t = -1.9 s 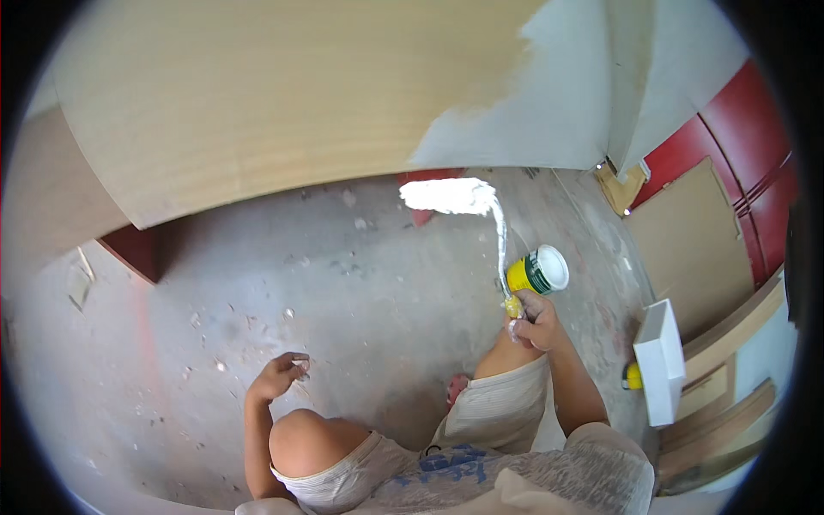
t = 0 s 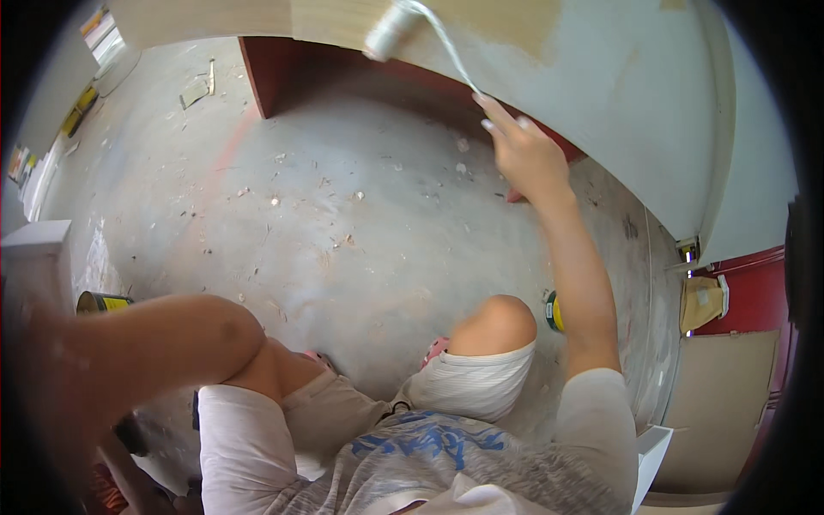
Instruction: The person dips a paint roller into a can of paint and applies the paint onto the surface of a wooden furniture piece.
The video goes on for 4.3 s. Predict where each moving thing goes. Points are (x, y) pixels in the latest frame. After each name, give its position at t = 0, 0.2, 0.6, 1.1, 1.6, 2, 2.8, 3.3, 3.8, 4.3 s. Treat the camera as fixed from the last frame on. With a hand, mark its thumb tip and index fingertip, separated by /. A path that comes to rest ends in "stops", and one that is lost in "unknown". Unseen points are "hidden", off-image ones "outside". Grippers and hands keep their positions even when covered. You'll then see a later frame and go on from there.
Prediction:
small paint roller with red and yellow handle: (453, 54) (555, 153) (612, 125) (595, 135) (624, 77) (574, 119) (579, 149) (581, 164) (587, 162) (593, 159)
right hand: (499, 131)/(491, 103) (559, 215)/(562, 190) (590, 189)/(603, 168) (555, 189)/(572, 169) (581, 134)/(597, 115) (532, 178)/(553, 153) (479, 185)/(484, 161) (534, 210)/(544, 191) (561, 216)/(575, 197) (564, 226)/(577, 211)

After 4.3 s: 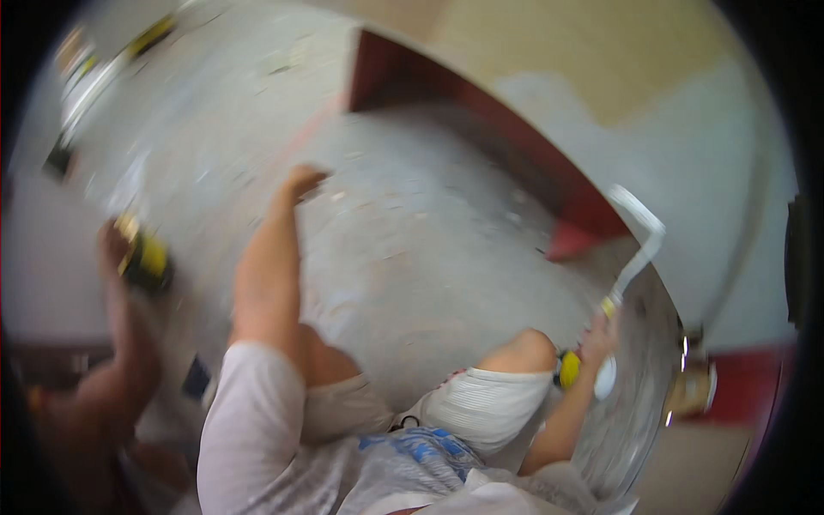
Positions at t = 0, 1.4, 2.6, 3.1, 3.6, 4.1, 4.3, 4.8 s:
small paint roller with red and yellow handle: (640, 260) (714, 33) (746, 94) (679, 223) (647, 244) (644, 286) (611, 231) (592, 364)
left hand: (331, 179)/(322, 180) (364, 185)/(354, 189) (381, 184)/(375, 182) (354, 189)/(350, 189) (344, 183)/(337, 181) (344, 186)/(338, 185) (355, 182)/(348, 180) (390, 201)/(389, 185)
right hand: (599, 311)/(614, 300) (718, 116)/(725, 87) (731, 111)/(735, 85) (656, 280)/(673, 263) (622, 290)/(637, 273) (643, 337)/(646, 314) (606, 271)/(608, 246) (573, 404)/(581, 398)

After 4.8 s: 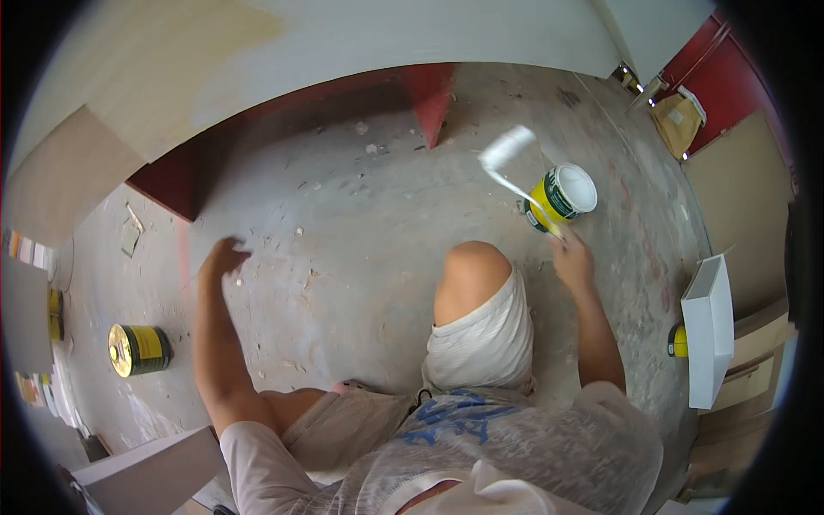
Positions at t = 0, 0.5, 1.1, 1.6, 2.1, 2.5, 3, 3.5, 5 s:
small paint roller with red and yellow handle: (518, 192) (585, 223) (584, 232) (596, 219) (585, 201) (595, 205) stops
left hand: (250, 254)/(243, 242) (438, 105)/(422, 56) (497, 107)/(505, 68) (462, 176)/(460, 146) (236, 306)/(220, 292) (316, 291)/(303, 284) (306, 299)/(294, 286) (317, 294)/(307, 282) (322, 295)/(313, 281)
right hand: (553, 235)/(557, 221) (600, 265)/(604, 263) (596, 271)/(601, 269) (611, 268)/(617, 269) (598, 216)/(596, 215) (574, 153)/(576, 124) (532, 106)/(535, 67) (473, 112)/(462, 64) (587, 214)/(587, 211)

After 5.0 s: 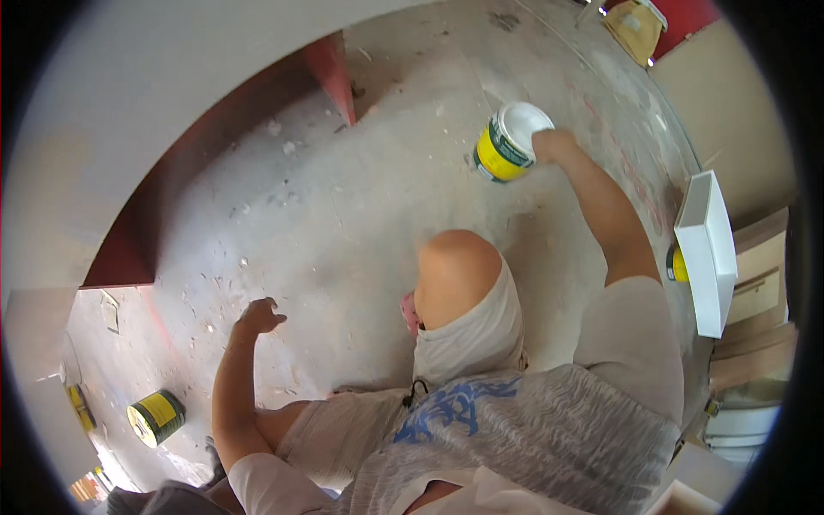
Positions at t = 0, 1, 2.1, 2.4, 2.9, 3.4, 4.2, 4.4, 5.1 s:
left hand: (284, 317)/(273, 304) (278, 319)/(267, 302) (131, 237)/(88, 256) (141, 243)/(97, 241) (226, 334)/(219, 333) (197, 335)/(188, 333) (202, 327)/(192, 324) (207, 327)/(201, 326) (219, 306)/(213, 310)
right hand: (546, 152)/(546, 148) (367, 97)/(355, 40) (306, 272)/(292, 244) (315, 272)/(299, 249) (497, 126)/(494, 111) (569, 155)/(567, 152) (557, 150)/(557, 156) (552, 144)/(550, 146) (551, 176)/(551, 170)

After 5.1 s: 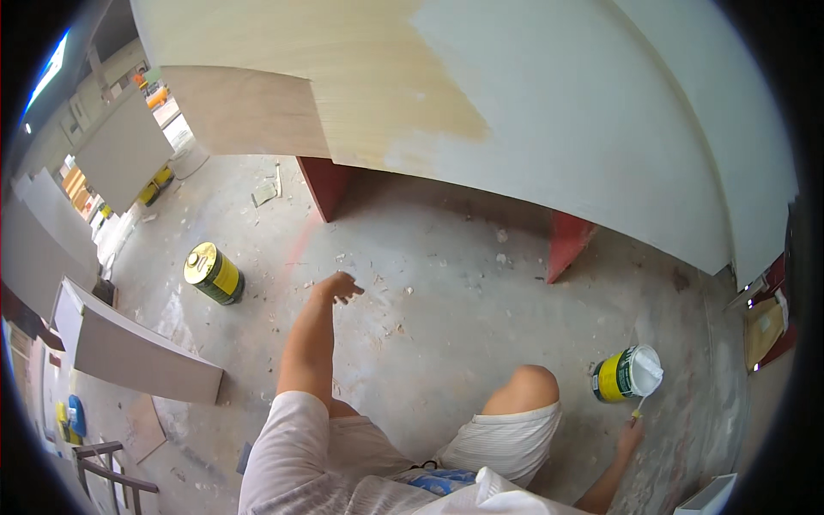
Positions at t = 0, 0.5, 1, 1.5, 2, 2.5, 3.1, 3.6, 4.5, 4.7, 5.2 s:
small paint roller with red and yellow handle: (642, 399) (501, 189) outside (482, 210) (369, 106) (452, 210) (363, 169) (539, 217) (364, 107) (381, 181) outside
left hand: (357, 292)/(344, 288) (329, 292)/(322, 285) (313, 304)/(308, 304) (330, 305)/(326, 303) (309, 303)/(304, 299) (309, 306)/(306, 306) (299, 305)/(295, 301) (312, 308)/(310, 309) (302, 301)/(298, 301) (300, 302)/(296, 302) (303, 309)/(301, 309)
right hand: (626, 410)/(629, 407) (497, 266)/(511, 236) (416, 31)/(438, 0) (478, 273)/(489, 251) (377, 169)/(402, 142) (484, 262)/(483, 234) (415, 206)/(405, 180) (543, 283)/(550, 259) (356, 171)/(373, 151) (370, 236)/(385, 216) (342, 15)/outside

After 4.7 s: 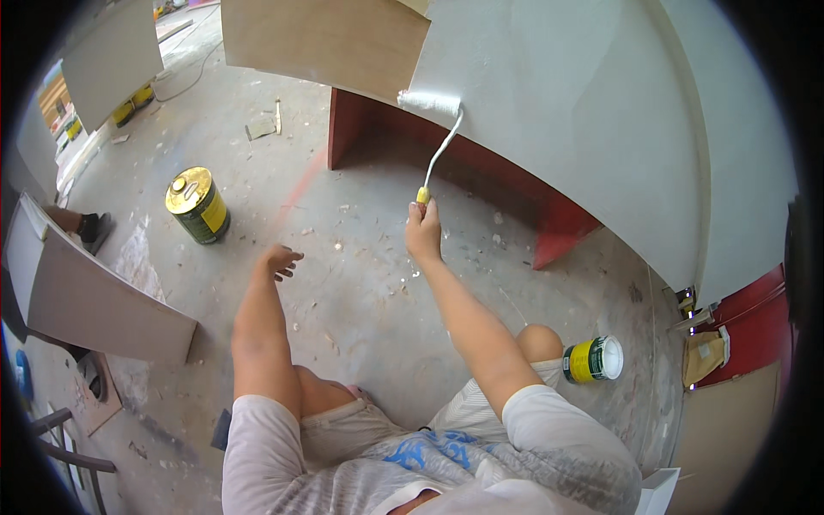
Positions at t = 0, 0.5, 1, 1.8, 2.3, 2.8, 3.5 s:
small paint roller with red and yellow handle: (440, 148) outside (516, 185) outside outside (646, 88) (509, 73)
left hand: (300, 255)/(292, 256) (300, 263)/(294, 264) (317, 257)/(310, 258) (335, 245)/(328, 247) (328, 251)/(321, 251) (330, 263)/(323, 263) (321, 238)/(309, 230)
right hand: (413, 197)/(428, 182) (516, 1)/outside (492, 237)/(506, 217) (603, 35)/(603, 22) (631, 38)/(611, 0) (687, 159)/(682, 128) (561, 148)/(546, 114)

